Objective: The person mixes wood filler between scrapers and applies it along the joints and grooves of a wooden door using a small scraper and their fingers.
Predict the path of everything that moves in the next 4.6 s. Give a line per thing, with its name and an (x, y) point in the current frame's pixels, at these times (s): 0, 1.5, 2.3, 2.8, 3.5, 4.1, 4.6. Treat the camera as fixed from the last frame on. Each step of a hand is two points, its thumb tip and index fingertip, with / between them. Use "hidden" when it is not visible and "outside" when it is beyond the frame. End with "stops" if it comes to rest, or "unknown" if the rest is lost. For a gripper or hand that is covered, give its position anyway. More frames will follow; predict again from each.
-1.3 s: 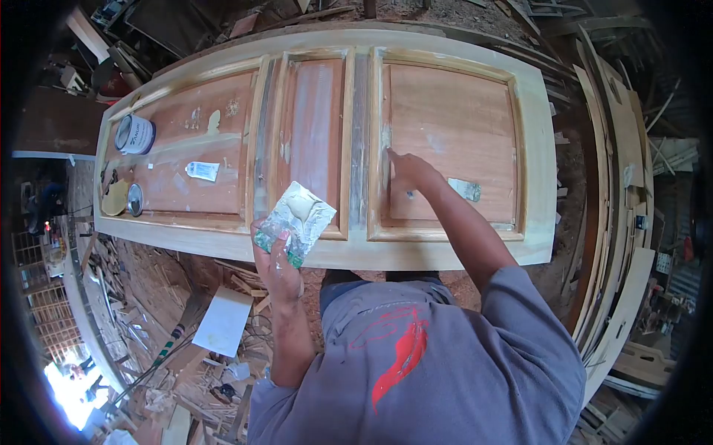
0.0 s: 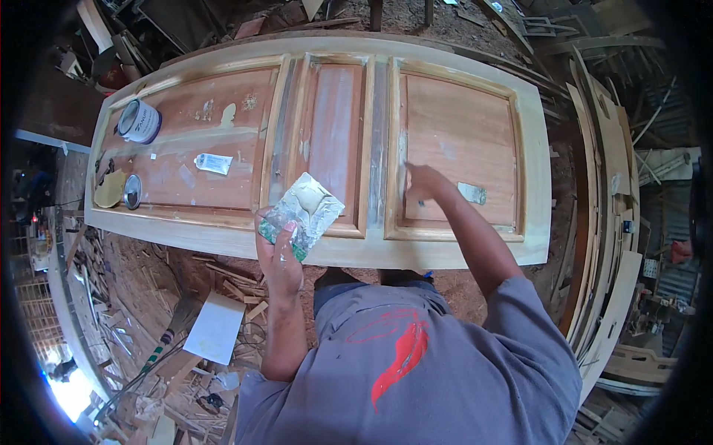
wide scraper loaded with filler: (303, 214) (322, 199) (333, 198) (346, 197) (388, 189) (370, 181) (351, 188)
small blue-handled scraper: (421, 201) (426, 187) (425, 199) (424, 208) (446, 206) (443, 221) hidden
left hand: (288, 222)/(282, 210) (307, 211)/(299, 196) (317, 209)/(311, 196) (331, 206)/(323, 190) (377, 193)/(373, 180) (360, 185)/(352, 175) (341, 194)/(332, 184)
right hand: (410, 196)/(407, 165) (415, 181)/(408, 151) (416, 217)/(413, 207) (428, 216)/(409, 195) (449, 223)/(421, 163) (447, 231)/(418, 196) (421, 224)/(410, 203)

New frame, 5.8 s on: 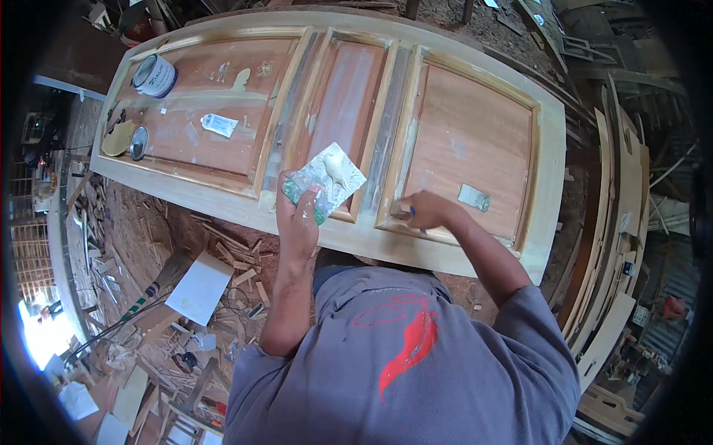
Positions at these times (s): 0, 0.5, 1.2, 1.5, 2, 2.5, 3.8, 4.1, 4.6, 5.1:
small blue-handled scraper: (412, 212) hidden hidden hidden hidden hidden hidden (420, 197) (425, 191) (430, 184)
left hand: (314, 185)/(308, 174) (316, 186)/(310, 175) (316, 183)/(308, 169) (318, 178)/(310, 163) (315, 176)/(308, 162) (309, 179)/(305, 165) (311, 182)/(305, 170) (306, 188)/(301, 177) (313, 194)/(306, 180) (310, 200)/(305, 187)
right hand: (408, 227)/(402, 210) (406, 220)/(404, 204) (403, 223)/(405, 208) (412, 199)/(404, 185) (410, 208)/(406, 190) (411, 175)/(412, 164) (406, 234)/(402, 223) (412, 196)/(409, 174) (405, 231)/(403, 221) (426, 185)/(417, 159)

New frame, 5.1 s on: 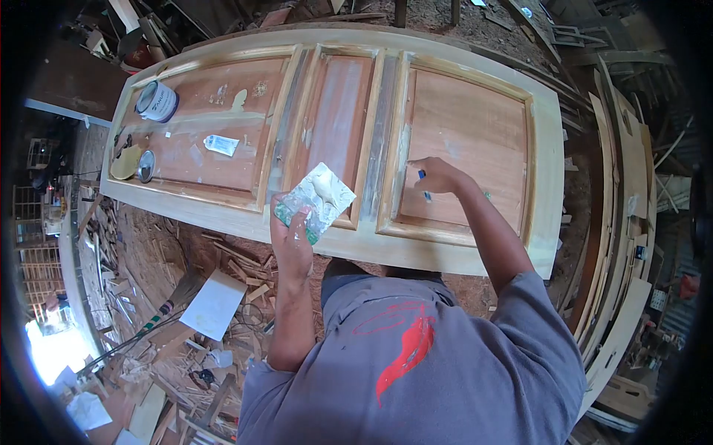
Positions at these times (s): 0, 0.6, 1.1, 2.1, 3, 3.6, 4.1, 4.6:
wide scraper loaded with filler: (317, 200) (317, 193) (317, 186) (312, 189) (320, 181) (309, 192) (324, 187) (329, 194)
small blue-handled scraper: (424, 186) (422, 178) (419, 171) hidden hidden (417, 175) hidden hidden
right hand: (420, 186)/(410, 163) (408, 182)/(408, 157) (413, 172)/(408, 145) (416, 163)/(410, 142) (402, 228)/(404, 219) (410, 170)/(404, 142) (409, 224)/(397, 198) (409, 212)/(400, 191)

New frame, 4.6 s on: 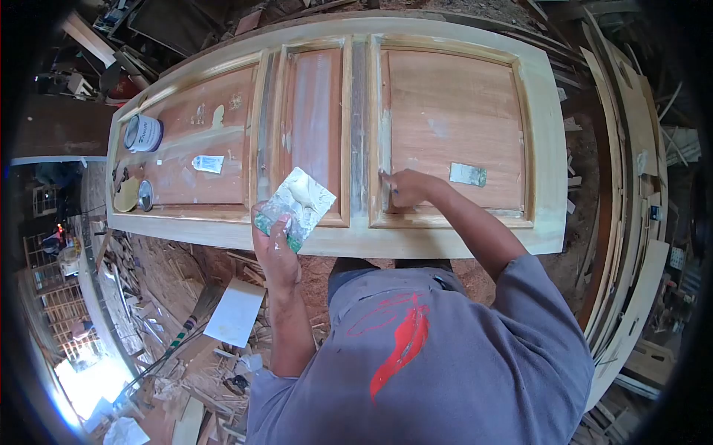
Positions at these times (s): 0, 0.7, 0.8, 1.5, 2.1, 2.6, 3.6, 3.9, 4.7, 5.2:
wide scraper loaded with filler: (296, 206) (291, 210) (290, 212) (338, 227) (375, 276) (421, 291) (475, 175) (469, 153) (476, 136) (478, 135)
small blue-handled scraper: hidden (404, 138) (405, 140) (404, 247) (460, 319) (543, 204) (532, 163) hidden hidden hidden
left hand: (282, 215)/(278, 203) (278, 222)/(272, 209) (278, 224)/(271, 209) (325, 232)/(319, 222) (363, 284)/(358, 268) (411, 306)/(410, 294) (467, 182)/(459, 171) (460, 157)/(452, 145) (468, 137)/(461, 131) (470, 137)/(463, 130)
right hand: (397, 203)/(386, 181) (408, 140)/(398, 124) (410, 143)/(392, 116) (420, 255)/(357, 221) (464, 327)/(438, 286) (551, 203)/(542, 171) (531, 152)/(527, 124) (522, 169)/(521, 149) (536, 166)/(527, 146) (535, 168)/(528, 154)

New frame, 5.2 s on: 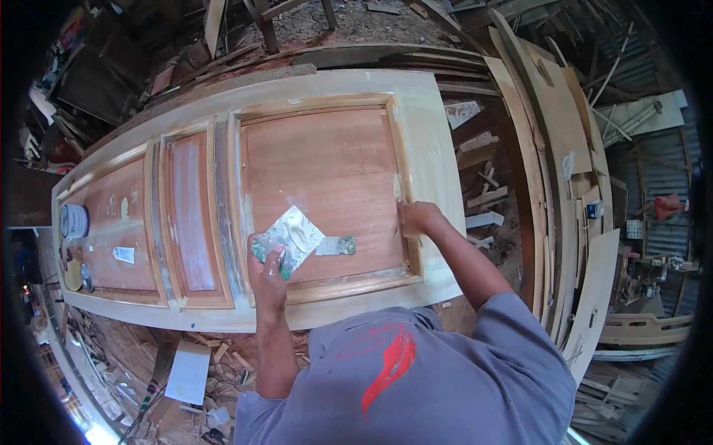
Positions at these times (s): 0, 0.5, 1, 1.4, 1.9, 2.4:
wide scraper loaded with filler: (290, 239) (291, 240) (289, 239) (295, 239) (304, 238) (322, 250)
left hand: (278, 245)/(273, 237) (280, 247)/(274, 237) (277, 246)/(270, 238) (282, 244)/(277, 236) (291, 243)/(286, 236) (309, 258)/(305, 248)
right hand: (407, 226)/(403, 207) (404, 202)/(397, 172) (412, 233)/(401, 206) (403, 204)/(398, 176) (415, 272)/(407, 241) (411, 264)/(401, 242)

